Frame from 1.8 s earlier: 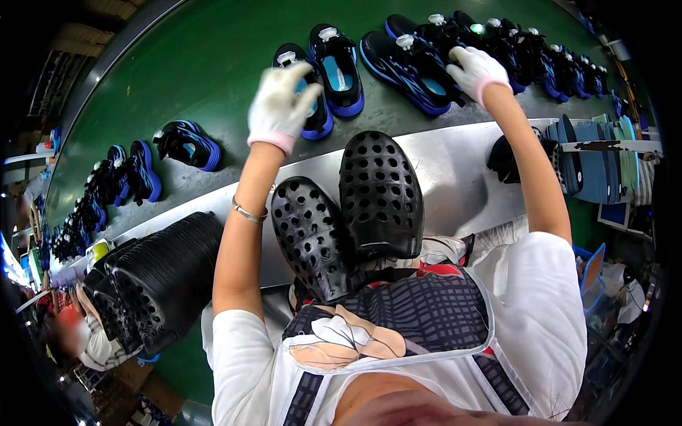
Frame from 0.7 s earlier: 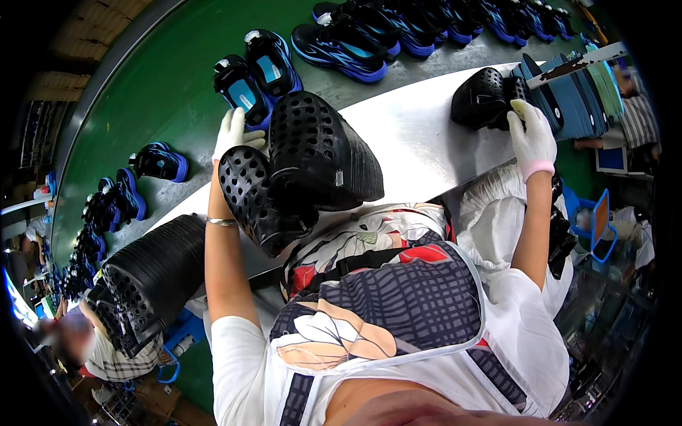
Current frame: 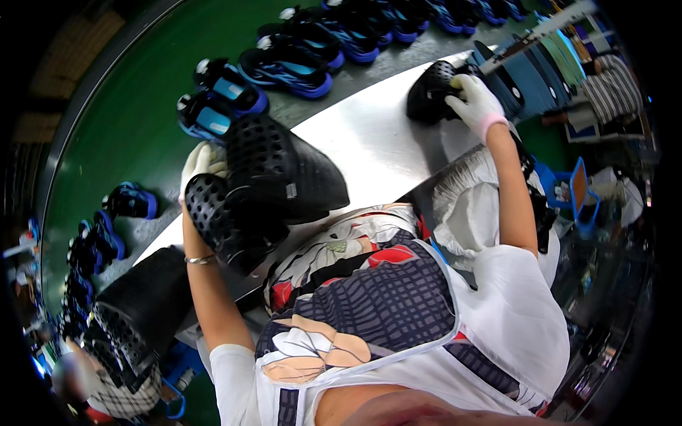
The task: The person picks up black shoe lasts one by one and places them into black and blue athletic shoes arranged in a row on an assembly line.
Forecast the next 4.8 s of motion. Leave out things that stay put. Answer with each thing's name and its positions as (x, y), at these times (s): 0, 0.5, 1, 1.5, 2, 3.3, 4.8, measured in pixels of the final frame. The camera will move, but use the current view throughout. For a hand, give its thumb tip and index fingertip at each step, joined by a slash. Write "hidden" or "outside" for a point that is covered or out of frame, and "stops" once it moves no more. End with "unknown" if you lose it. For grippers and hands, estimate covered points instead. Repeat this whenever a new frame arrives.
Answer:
black and blue athletic shoe: (206, 119) (213, 128) (206, 130) (209, 145) (209, 145) (184, 136) (153, 149)
small black perforated shoe last: (439, 86) (434, 86) (446, 84) (178, 108) (164, 134) hidden hidden
left hand: (208, 146)/(213, 139) (184, 114)/(174, 109) (173, 117)/(175, 115) (113, 105)/(167, 74) (107, 141)/(132, 125) (238, 149)/(236, 146) (185, 149)/(180, 163)
right hand: (450, 98)/(454, 82) (455, 100)/(463, 79) (470, 100)/(484, 82) (211, 110)/(181, 80) (168, 139)/(184, 111) (197, 124)/(203, 119) (427, 84)/(424, 82)

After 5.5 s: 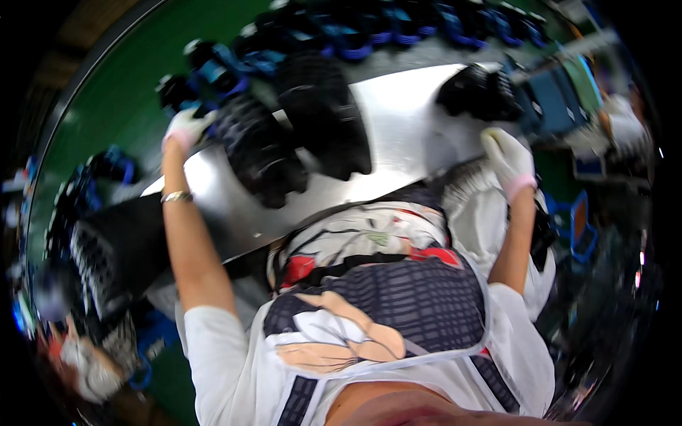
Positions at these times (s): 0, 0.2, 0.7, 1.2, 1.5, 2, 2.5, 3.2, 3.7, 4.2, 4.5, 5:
black and blue athletic shoe: (183, 98) (191, 100) (178, 99) (169, 108) (176, 109) (191, 104) (182, 108) (183, 122) (183, 110) (147, 111) (142, 131) (143, 128)
black and blue athletic shoe: (216, 68) (216, 68) (216, 68) (216, 68) (216, 68) (216, 68) (216, 68) (216, 68) (216, 68) (216, 68) (151, 98) (159, 96)
small black perforated shoe last: hidden hidden hidden hidden hidden hidden hidden hidden outside (471, 101) (472, 91) (473, 98)
left hand: (223, 107)/(218, 111) (220, 110)/(212, 121) (202, 126)/(198, 117) (188, 130)/(183, 123) (203, 122)/(190, 119) (225, 112)/(218, 118) (224, 112)/(218, 112) (223, 121)/(210, 121) (213, 116)/(206, 118) (182, 121)/(162, 112) (188, 114)/(167, 104) (184, 106)/(174, 111)
right hand: (491, 143)/(491, 139) (466, 146)/(466, 142) (422, 131)/(420, 130) (408, 146)/(408, 146) (405, 141)/(406, 139) (252, 49)/(252, 45) (193, 105)/(188, 104) (187, 100)/(181, 100) outside (494, 103)/(493, 87) (498, 96)/(497, 81) (499, 103)/(498, 87)

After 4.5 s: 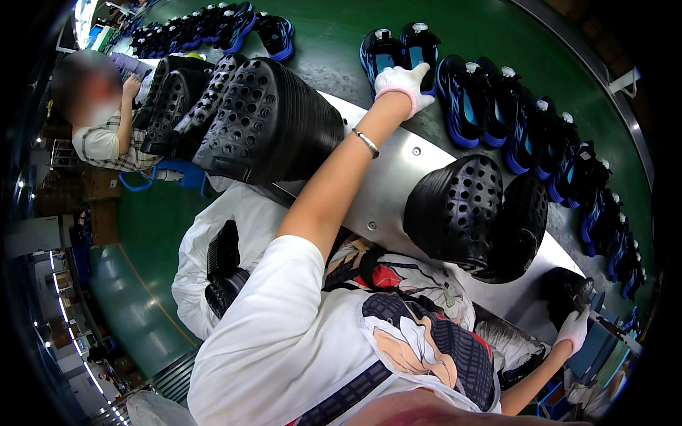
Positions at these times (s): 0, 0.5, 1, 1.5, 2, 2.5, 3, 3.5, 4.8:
black and blue athletic shoe: (383, 61) (383, 59) (402, 72) (412, 75) (410, 59) (410, 59) (410, 59) (407, 70) (398, 68)
black and blue athletic shoe: (421, 55) (422, 59) (442, 71) (416, 61) stops
small black perforated shoe last: (570, 293) (566, 297) (563, 295) (565, 288) (567, 276) stops
black perforated shoe last: (471, 211) (471, 211) (471, 211) (471, 211) (470, 190) (461, 138) (430, 104) (420, 76) hidden
left hand: (431, 99)/(422, 71) (433, 90)/(418, 80) (451, 109)/(444, 102) (450, 99)/(447, 71) (440, 102)/(435, 84) (409, 49)/(488, 73) (402, 69)/(408, 67) (437, 117)/(430, 102) (404, 96)/(400, 81)
right hand: (577, 313)/(586, 303) (574, 318)/(584, 308) (581, 305)/(592, 298) (501, 265)/(524, 230) (481, 243)/(500, 217) (504, 194)/(519, 148) (447, 111)/(468, 116) (426, 81)/(441, 84) (561, 189)/(564, 182)

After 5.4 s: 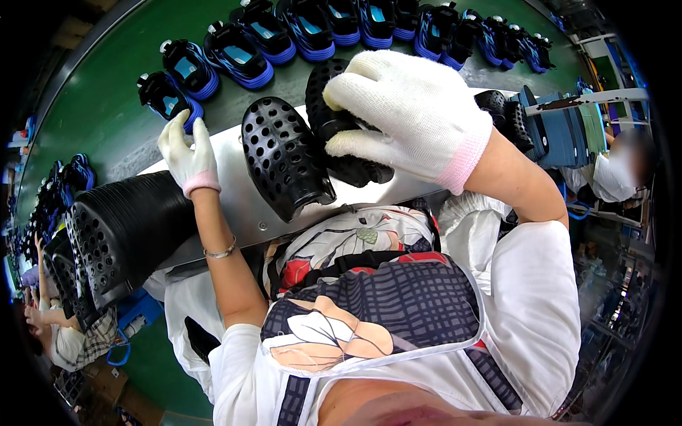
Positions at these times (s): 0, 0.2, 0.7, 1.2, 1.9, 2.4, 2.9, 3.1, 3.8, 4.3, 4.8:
black and blue athletic shoe: (168, 99) (168, 99) (168, 99) (168, 99) (168, 99) (168, 99) (168, 99) (168, 99) (144, 117) (135, 122) (135, 122)
black and blue athletic shoe: (190, 68) (190, 68) (190, 68) (190, 68) (185, 77) (193, 83) (197, 84) (195, 90) (174, 96) (155, 95) (155, 95)
black perforated shoe last: (343, 120) (324, 131) (308, 132) (157, 94) (182, 67) (176, 90) hidden hidden hidden hidden hidden
black and blue athletic shoe: (239, 55) (239, 55) (239, 55) (239, 55) (239, 55) (239, 55) (239, 55) (239, 55) (239, 55) (239, 55) (246, 38)
black and blue athletic shoe: (264, 32) (264, 32) (264, 32) (264, 32) (264, 32) (264, 32) (264, 32) (264, 32) (264, 32) (264, 32) (281, 23)
left hand: (199, 121)/(188, 112) (210, 116)/(202, 107) (220, 109)/(217, 97) (146, 86)/(207, 45) (208, 84)/(199, 82) (226, 99)/(217, 91) (224, 96)/(212, 87) (219, 99)/(208, 89) (204, 103)/(162, 105) (213, 76)/(195, 67) (264, 76)/(250, 72)
right hand: (340, 138)/(342, 102) (329, 135)/(331, 101) (357, 140)/(351, 97) (234, 93)/(219, 55) (211, 59)/(242, 46) (198, 71)/(222, 51) (195, 80)/(196, 77) (198, 80)/(194, 79) (286, 4)/outside (332, 56)/(328, 33) (341, 54)/(352, 41)

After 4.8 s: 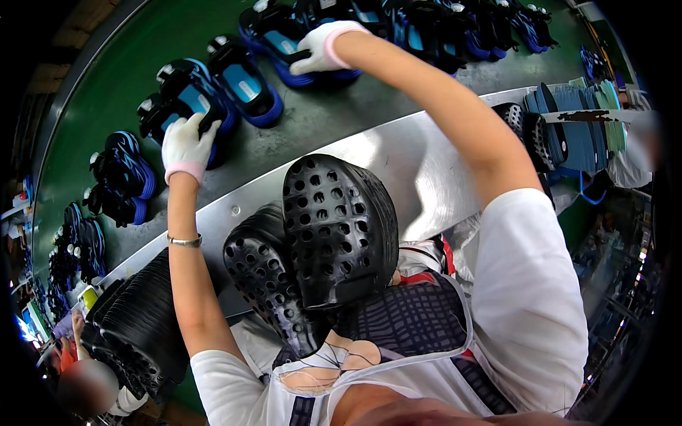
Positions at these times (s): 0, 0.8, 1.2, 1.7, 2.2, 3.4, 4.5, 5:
black perforated shoe last: (269, 288) (269, 288) (263, 261) (262, 278) (241, 258) (267, 245) (176, 161) (190, 123)
black perforated shoe last: hidden hidden hidden hidden hidden (255, 262) (348, 276) (348, 276)
black and blue athletic shoe: (170, 126) (203, 144) (197, 146) (197, 146) (197, 146) (197, 146) (197, 146) (155, 151)
black and blue athletic shoe: (198, 96) (166, 160) stops
left hand: (218, 121)/(203, 119) (221, 130)/(210, 109) (211, 157)/(201, 141) (182, 166)/(185, 141) (96, 217)/(170, 132) (208, 237)/(216, 214) (138, 177)/(148, 156) (223, 137)/(206, 131)
right hand: (295, 73)/(306, 48) (320, 285)/(285, 258) (324, 287)/(293, 268) (328, 293)/(299, 287) (305, 316)/(256, 318) (359, 260)/(330, 212) (187, 174)/(211, 135) (191, 116)/(218, 76)

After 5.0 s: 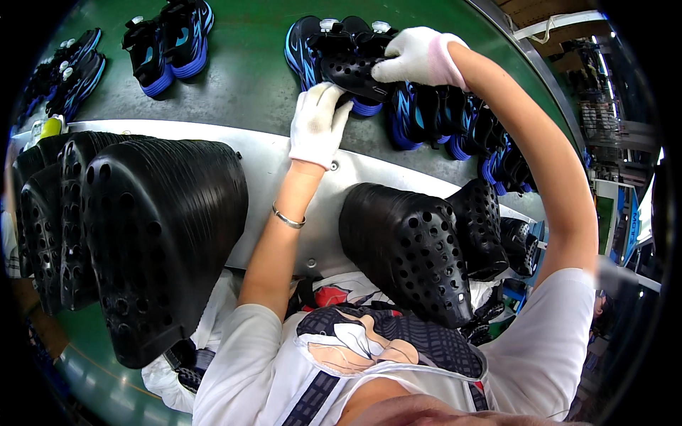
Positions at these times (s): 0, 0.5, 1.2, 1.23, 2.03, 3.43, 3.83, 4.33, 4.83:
black perforated shoe last: (482, 227) (482, 227) (482, 227) (482, 227) (481, 219) (472, 226) (432, 145) (374, 90) (365, 67)
black and blue athletic shoe: (311, 59) (308, 58) (302, 57) (295, 55) (319, 68) (274, 54) stops
black and blue athletic shoe: (365, 53) (365, 53) (365, 53) (365, 53) (365, 53) (365, 53) (345, 52) (322, 51) (301, 51)
left hand: (348, 104)/(342, 88) (352, 104)/(350, 88) (339, 97)/(338, 85) (333, 95)/(332, 83) (314, 113)/(314, 94) (342, 134)/(344, 125) (316, 38)/(374, 61) (331, 58)/(368, 51) (322, 83)/(307, 67)
right hand: (375, 72)/(398, 67) (329, 61)/(339, 56) (321, 57)/(319, 54) (320, 56)/(320, 53) (461, 231)/(477, 203) (462, 235)/(477, 203) (469, 212)/(495, 165) (404, 137)/(422, 98) (384, 88)/(402, 83)

